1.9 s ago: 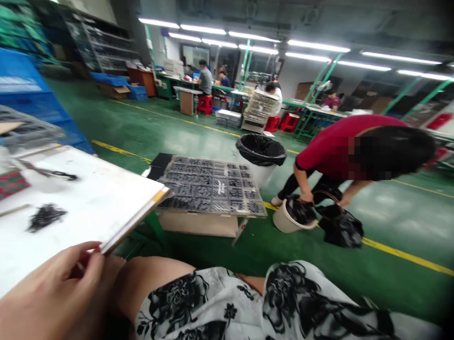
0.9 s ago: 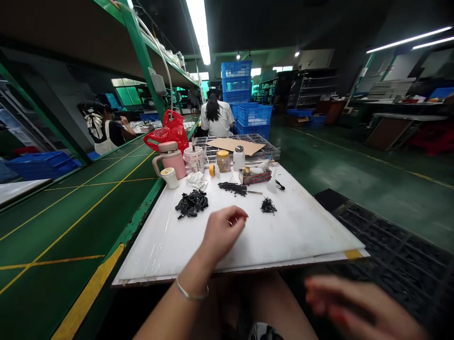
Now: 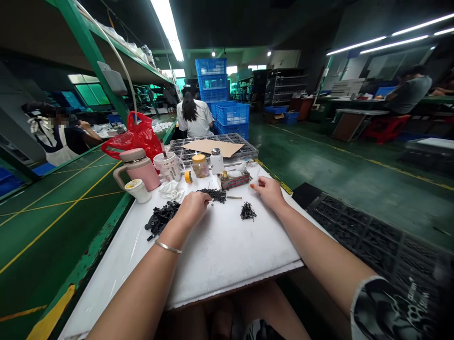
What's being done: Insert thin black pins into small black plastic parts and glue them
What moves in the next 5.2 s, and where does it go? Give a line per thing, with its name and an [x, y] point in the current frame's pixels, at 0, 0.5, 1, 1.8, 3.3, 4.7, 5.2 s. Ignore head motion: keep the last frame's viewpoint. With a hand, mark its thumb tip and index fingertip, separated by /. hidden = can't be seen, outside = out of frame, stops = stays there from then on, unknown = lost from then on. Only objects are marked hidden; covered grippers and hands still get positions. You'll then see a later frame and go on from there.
small white glue bottle: [257, 182] [241, 224] [249, 221] [249, 204] [237, 219] [240, 209] [239, 208]
small black plastic part: hidden hidden hidden [208, 206] [213, 215] [217, 215] [219, 213]
left hand: [205, 201]/[212, 202] [164, 218]/[172, 216] [174, 221]/[178, 219] [211, 210]/[211, 207] [214, 217]/[216, 214] [217, 216]/[216, 216] [221, 215]/[220, 213]
right hand: [252, 185]/[259, 187] [237, 233]/[236, 229] [238, 226]/[241, 227] [247, 208]/[245, 208] [227, 214]/[222, 215] [222, 210]/[225, 214] [224, 208]/[226, 211]

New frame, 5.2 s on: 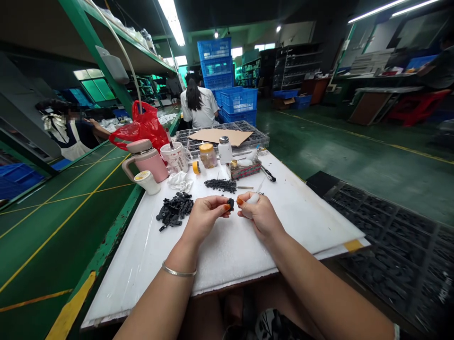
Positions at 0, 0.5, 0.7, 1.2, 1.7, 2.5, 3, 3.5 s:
small white glue bottle: [253, 198] [250, 207] [254, 205] [249, 208] [249, 208] [253, 203] [282, 189] [287, 184]
small black plastic part: [231, 204] [226, 205] [224, 204] [226, 206] [225, 206] [224, 202] [215, 196] [219, 198]
left hand: [233, 205]/[232, 203] [229, 209]/[230, 207] [227, 211]/[230, 201] [229, 211]/[230, 206] [228, 209]/[226, 207] [227, 207]/[225, 204] [215, 199]/[214, 194] [219, 203]/[217, 198]
right hand: [236, 198]/[238, 201] [240, 203]/[237, 207] [241, 198]/[241, 203] [241, 207]/[238, 207] [244, 209]/[238, 208] [246, 200]/[243, 202] [272, 191]/[270, 192] [273, 184]/[276, 185]

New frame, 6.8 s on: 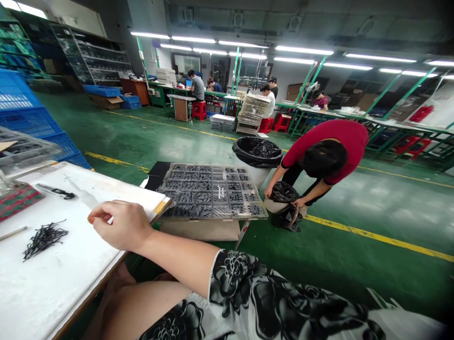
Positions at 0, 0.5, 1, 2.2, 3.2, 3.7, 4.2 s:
small white glue bottle: [89, 199] [87, 200] [94, 209] [47, 213] [49, 213] outside outside
right hand: [97, 223]/[92, 222] [97, 223]/[91, 223] [101, 215]/[95, 215] [55, 220]/[53, 223] [52, 219]/[50, 223] outside outside

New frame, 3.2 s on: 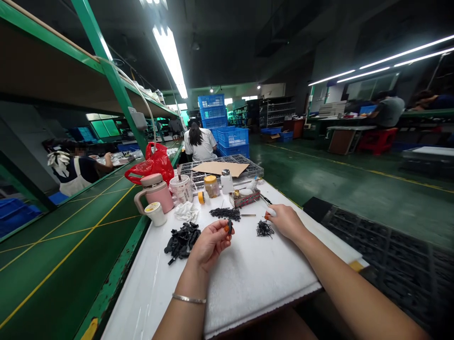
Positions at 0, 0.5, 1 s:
small white glue bottle: [270, 212] [264, 217] [262, 226]
right hand: [271, 217]/[268, 219] [258, 220]/[254, 222] [252, 229]/[250, 231]

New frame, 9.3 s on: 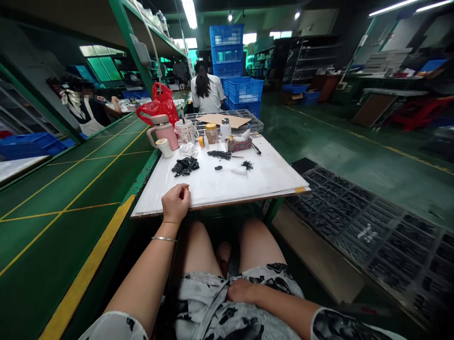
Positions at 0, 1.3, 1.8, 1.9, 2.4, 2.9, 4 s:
small white glue bottle: [240, 171] [240, 171] [240, 171] [240, 171] [240, 171] [235, 170] [251, 143]
small black plastic part: [219, 168] [219, 168] [219, 168] [219, 168] [219, 168] [219, 168] [217, 150]

